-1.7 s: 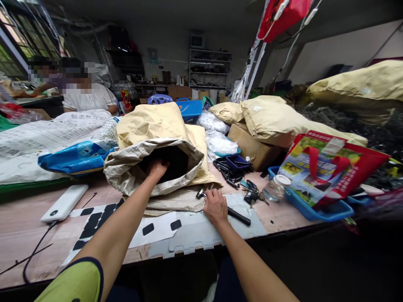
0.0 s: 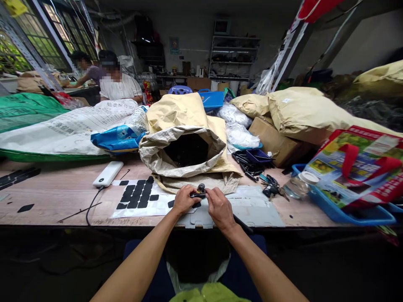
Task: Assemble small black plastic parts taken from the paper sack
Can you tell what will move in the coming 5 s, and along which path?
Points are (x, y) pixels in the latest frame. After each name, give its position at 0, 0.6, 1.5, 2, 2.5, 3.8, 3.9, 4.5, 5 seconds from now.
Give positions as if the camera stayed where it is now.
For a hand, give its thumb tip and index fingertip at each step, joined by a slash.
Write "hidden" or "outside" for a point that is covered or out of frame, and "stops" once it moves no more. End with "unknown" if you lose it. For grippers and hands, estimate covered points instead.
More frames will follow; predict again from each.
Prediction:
small hammer with black handle: (227, 213) (235, 206) (249, 199) (248, 198) (248, 198) (248, 199) (248, 202) (226, 214) (237, 203)
black plastic part: (197, 195) (198, 195) (198, 194) (192, 252) hidden hidden hidden hidden hidden
left hand: (199, 198)/(197, 195) (199, 198)/(198, 195) (200, 197)/(199, 197) (196, 256)/(196, 257) (215, 225)/(218, 224) (200, 199)/(198, 196) stops
right hand: (207, 194)/(203, 191) (217, 187)/(214, 185) (226, 186)/(225, 182) (226, 186)/(225, 183) (226, 186)/(225, 183) (227, 185)/(225, 182) (226, 185)/(223, 181) (207, 196)/(202, 192) (219, 186)/(215, 182)

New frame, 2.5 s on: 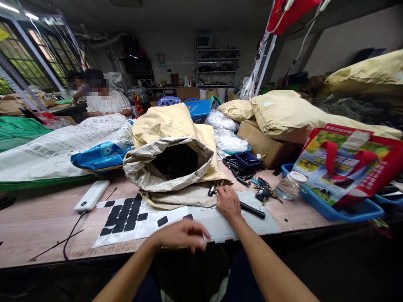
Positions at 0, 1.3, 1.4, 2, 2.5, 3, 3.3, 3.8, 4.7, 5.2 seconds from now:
small hammer with black handle: (241, 205) (241, 206) (240, 210) (217, 227) (229, 213) (241, 204) stops
black plastic part: hidden (192, 209) (192, 210) (187, 209) (192, 209) (192, 208) (197, 234) (189, 276) hidden hidden
left hand: (205, 242)/(209, 239) (192, 212)/(190, 209) (191, 212)/(189, 209) (191, 212)/(189, 209) (191, 212)/(189, 208) (191, 209)/(190, 208) (193, 239)/(196, 232) (193, 279)/(194, 274) (209, 284)/(210, 279) (173, 169)/(173, 169)
right hand: (218, 194)/(217, 191) (218, 193)/(216, 190) (217, 194)/(214, 189) (197, 209)/(193, 205) (209, 196)/(206, 192) (218, 194)/(216, 191) stops

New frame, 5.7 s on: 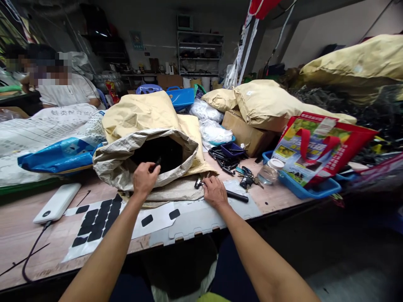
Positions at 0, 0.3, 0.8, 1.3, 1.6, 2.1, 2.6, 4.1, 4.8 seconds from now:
small hammer with black handle: (227, 194) (227, 194) (214, 209) (206, 223) (209, 224) (225, 196) stops
black plastic part: (156, 165) (178, 206) (179, 206) (174, 206) (176, 206) (179, 208) (180, 213) hidden hidden
left hand: (161, 169)/(157, 168) (179, 207)/(179, 204) (180, 209)/(179, 204) (180, 209)/(178, 206) (180, 209)/(179, 205) (179, 212)/(178, 205) (183, 218)/(184, 214) (165, 159)/(161, 159) (177, 209)/(176, 205)
right hand: (204, 186)/(203, 182) (205, 187)/(203, 182) (197, 194)/(192, 189) (185, 208)/(179, 203) (189, 207)/(183, 201) (204, 186)/(201, 183) stops

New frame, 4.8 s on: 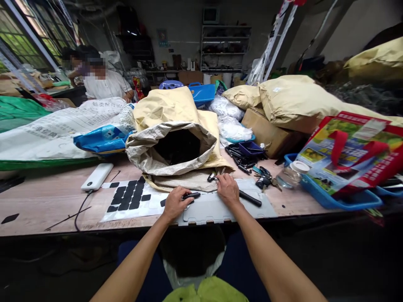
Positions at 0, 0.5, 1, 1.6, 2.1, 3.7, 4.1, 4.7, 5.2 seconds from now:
small hammer with black handle: (239, 193) (223, 210) (221, 215) (235, 197) (239, 196) stops
right hand: (219, 182)/(217, 178) (206, 192)/(201, 187) (202, 197)/(197, 191) (214, 183)/(211, 178) (218, 182)/(217, 179) stops

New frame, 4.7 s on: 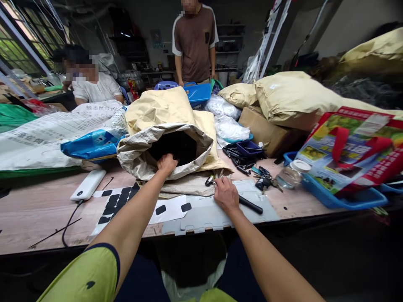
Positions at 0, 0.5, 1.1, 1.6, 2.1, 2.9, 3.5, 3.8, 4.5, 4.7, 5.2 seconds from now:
small hammer with black handle: (239, 199) (240, 200) (229, 207) (224, 226) (239, 203) (242, 196) (242, 196) (242, 196) (241, 196) (242, 196) (236, 203)
black plastic part: hidden (192, 193) (192, 202) (191, 202) (193, 202) (204, 269) hidden hidden hidden hidden hidden
black plastic part: hidden hidden hidden hidden hidden hidden hidden hidden (181, 183) (188, 197) (190, 199)
left hand: (178, 161)/(175, 159) (192, 193)/(192, 191) (194, 204)/(193, 199) (194, 204)/(193, 200) (194, 205)/(194, 200) (202, 271)/(205, 262) (200, 273)/(203, 260) (185, 165)/(184, 167) (185, 182)/(182, 181) (190, 199)/(188, 198) (191, 201)/(190, 197)
right hand: (216, 186)/(215, 183) (216, 186)/(215, 182) (210, 189)/(206, 184) (203, 205)/(198, 196) (215, 185)/(211, 179) (219, 185)/(217, 180) (219, 185)/(217, 180) (219, 185)/(217, 180) (219, 185)/(217, 180) (218, 185)/(217, 181) (214, 186)/(211, 181)

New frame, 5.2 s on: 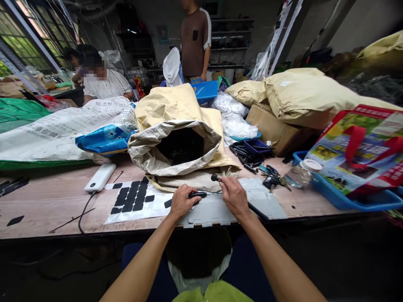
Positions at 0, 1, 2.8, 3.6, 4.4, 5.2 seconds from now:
small hammer with black handle: (244, 200) (246, 195) (249, 190) (249, 190) (249, 190) (230, 203)
black plastic part: (197, 195) (197, 195) (203, 249) hidden hidden hidden
left hand: (199, 197)/(198, 193) (199, 197)/(198, 193) (211, 262)/(212, 253) (177, 160)/(171, 161) (196, 195)/(194, 191) (196, 196)/(194, 193)
right hand: (222, 183)/(218, 178) (221, 179)/(217, 175) (225, 181)/(223, 177) (226, 181)/(224, 177) (225, 180)/(223, 177) (205, 188)/(200, 184)

